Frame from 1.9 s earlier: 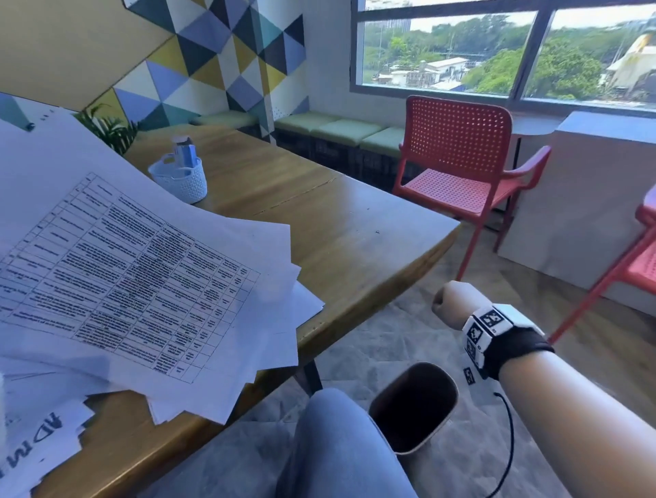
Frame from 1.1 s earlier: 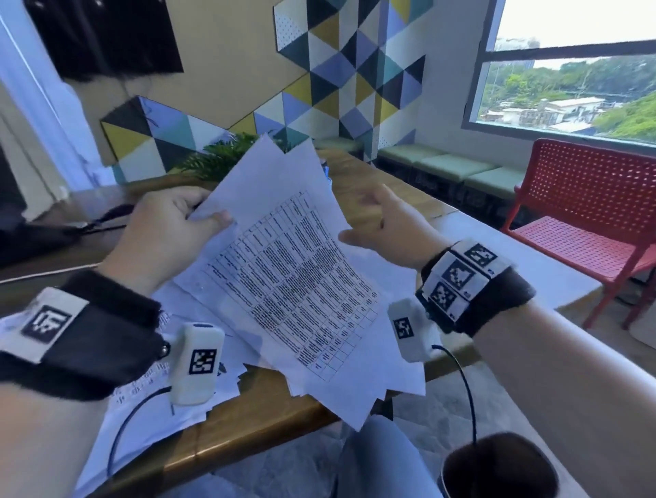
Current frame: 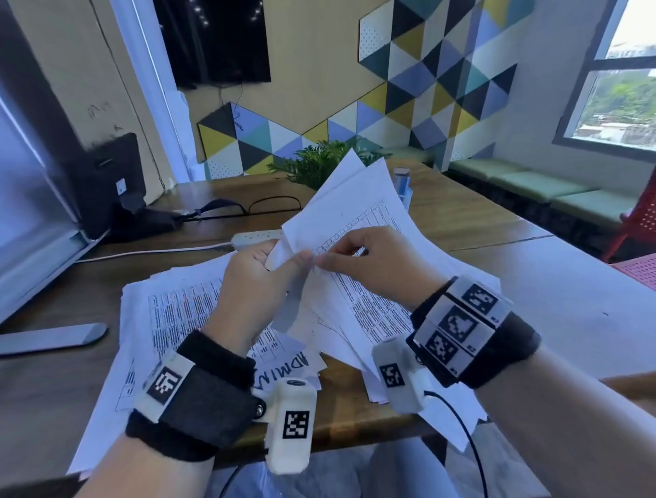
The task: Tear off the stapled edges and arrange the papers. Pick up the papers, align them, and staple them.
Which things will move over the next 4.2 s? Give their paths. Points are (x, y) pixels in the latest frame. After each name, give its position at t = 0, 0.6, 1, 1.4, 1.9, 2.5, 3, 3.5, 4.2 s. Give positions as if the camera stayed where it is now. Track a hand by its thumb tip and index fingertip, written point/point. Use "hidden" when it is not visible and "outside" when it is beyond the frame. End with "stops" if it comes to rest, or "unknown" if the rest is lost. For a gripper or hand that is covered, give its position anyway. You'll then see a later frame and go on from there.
set of printed table sheets: (371, 300) (365, 306) (363, 311) (371, 301) hidden hidden hidden (362, 236) (341, 184)
left hand: (309, 247)/(314, 256) (306, 240)/(312, 254) (307, 239)/(304, 263) (291, 234)/(289, 264) unknown
right hand: (318, 253)/(330, 263) (315, 256)/(322, 262) (316, 253)/(320, 260) (377, 231)/(384, 233) unknown

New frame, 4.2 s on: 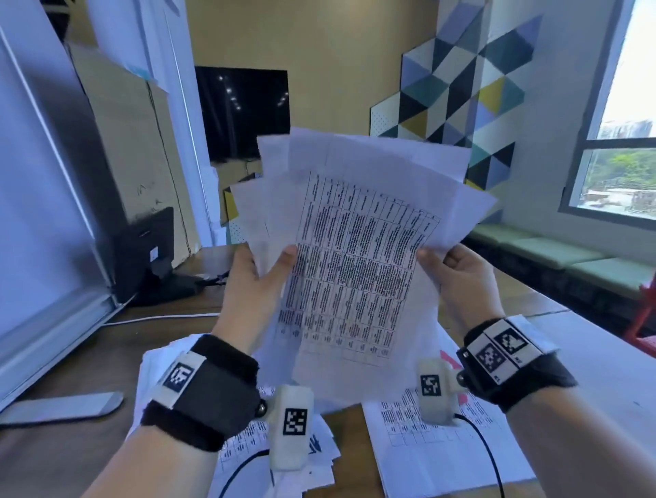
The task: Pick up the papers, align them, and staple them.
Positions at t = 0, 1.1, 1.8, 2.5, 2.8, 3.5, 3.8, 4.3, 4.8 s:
set of printed table sheets: (357, 269) (331, 293) (331, 289) (307, 270) (312, 271) (325, 283) (329, 301) (342, 311) (318, 270)
red stapler: (453, 372) (453, 372) (453, 372) (434, 362) (413, 255) (366, 113) (347, 113) (328, 124) (436, 136)
left hand: (292, 243)/(282, 243) (271, 253)/(263, 251) (273, 253)/(272, 259) (254, 229)/(261, 234) (259, 230)/(264, 234) (281, 237)/(293, 244) (285, 241)/(299, 237) (288, 243)/(304, 239) (258, 233)/(264, 227)
right hand: (415, 250)/(415, 245) (390, 234)/(404, 229) (405, 222)/(403, 231) (415, 345)/(425, 340) (391, 244)/(402, 241) (344, 78)/(358, 84) (325, 78)/(337, 87) (309, 80)/(308, 116) (438, 92)/(413, 106)

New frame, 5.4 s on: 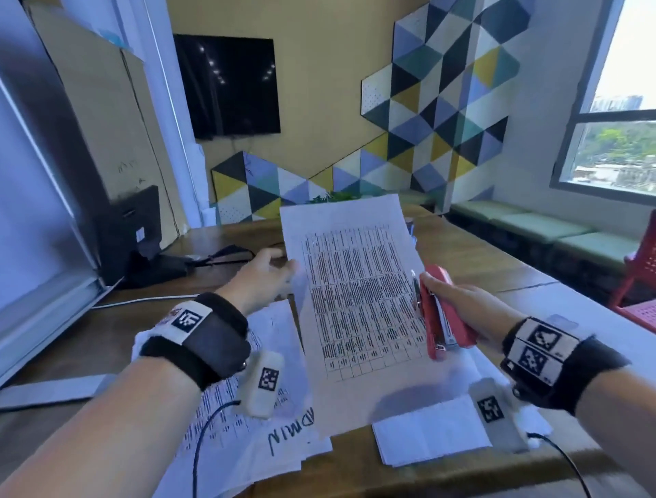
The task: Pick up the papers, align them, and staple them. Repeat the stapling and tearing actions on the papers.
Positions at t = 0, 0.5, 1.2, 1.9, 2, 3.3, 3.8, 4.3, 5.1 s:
set of printed table sheets: (361, 303) (380, 314) stops
set of printed sheets marked ADMIN: (241, 385) (241, 385) (209, 363) (301, 336) (326, 363) (351, 406) (348, 402) (348, 398) (345, 412)
red stapler: (443, 311) (469, 362) (338, 325) (406, 301) (415, 311) (327, 342) (328, 341) (332, 338) (321, 359)
left hand: (300, 259)/(291, 262) (198, 350)/(183, 338) (194, 287)/(179, 275) (242, 259)/(213, 230) (259, 299)/(234, 248) (299, 370)/(299, 345) (299, 368)/(306, 341) (298, 367)/(304, 342) (265, 379)/(292, 352)
right hand: (415, 278)/(414, 308) (427, 334)/(456, 371) (319, 294)/(332, 330) (379, 269)/(380, 293) (386, 275)/(395, 305) (323, 336)/(325, 329) (313, 327)/(321, 324) (320, 329)/(329, 325) (304, 349)/(312, 335)

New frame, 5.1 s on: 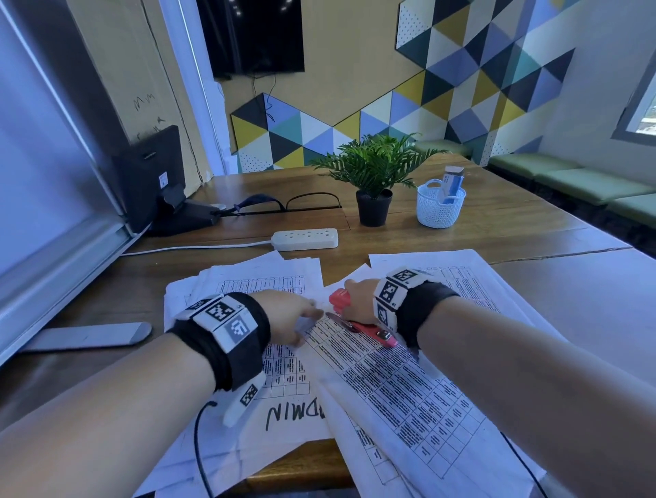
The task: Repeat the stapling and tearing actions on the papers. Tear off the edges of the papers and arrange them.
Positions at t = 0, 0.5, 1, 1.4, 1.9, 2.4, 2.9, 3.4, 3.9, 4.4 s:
set of printed sheets marked ADMIN: (395, 380) (395, 387) (391, 378) (391, 377) (394, 373) (405, 369) (371, 345) (371, 308) (385, 322) (396, 319)
red stapler: (361, 319) (347, 314) (353, 310) (354, 309) (357, 309) (458, 311) (453, 292) (453, 292) hidden hidden
left hand: (301, 337)/(328, 310) (302, 338)/(326, 314) (303, 338)/(321, 312) (304, 335)/(323, 308) (303, 331)/(325, 308) (311, 335)/(291, 306) (289, 281)/(282, 273) (304, 216)/(284, 192) (329, 223)/(332, 236) (364, 231)/(381, 239)
right hand: (342, 308)/(349, 293) (340, 307)/(342, 290) (337, 294)/(343, 287) (333, 295)/(351, 291) (340, 296)/(358, 302) (444, 298)/(455, 297) (397, 250)/(429, 215) (397, 201)/(403, 184) (396, 193)/(407, 188) (362, 237)/(369, 241)

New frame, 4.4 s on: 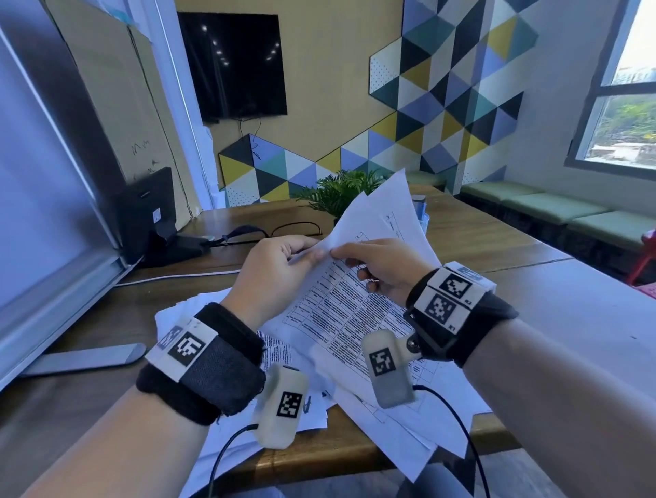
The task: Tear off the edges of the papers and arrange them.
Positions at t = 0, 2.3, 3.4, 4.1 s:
set of printed sheets marked ADMIN: (359, 318) hidden (407, 300) (408, 305)

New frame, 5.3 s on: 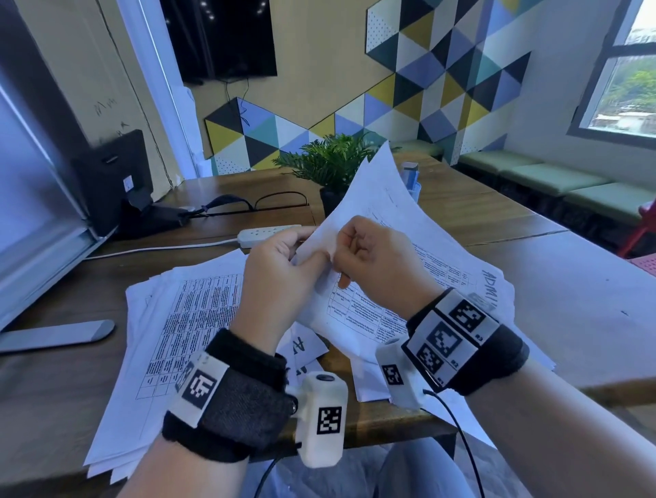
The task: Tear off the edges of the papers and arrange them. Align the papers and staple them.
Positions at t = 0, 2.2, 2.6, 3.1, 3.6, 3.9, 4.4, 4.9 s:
set of printed sheets marked ADMIN: (395, 282) (379, 253) (331, 228) (312, 136) (299, 116) (303, 163) (299, 185) (303, 186)
left hand: (327, 249)/(335, 235) (332, 150)/(327, 157) (275, 57)/(255, 84) (241, 130)/(224, 89) (233, 70)/(218, 62) (239, 98)/(210, 96) (258, 148)/(215, 127) (254, 165)/(241, 153)
right hand: (338, 249)/(344, 255) (475, 239)/(476, 201) (395, 187)/(401, 183) (406, 107)/(409, 99) (387, 75)/(382, 72) (365, 111)/(390, 97) (343, 144)/(374, 121) (357, 143)/(366, 149)

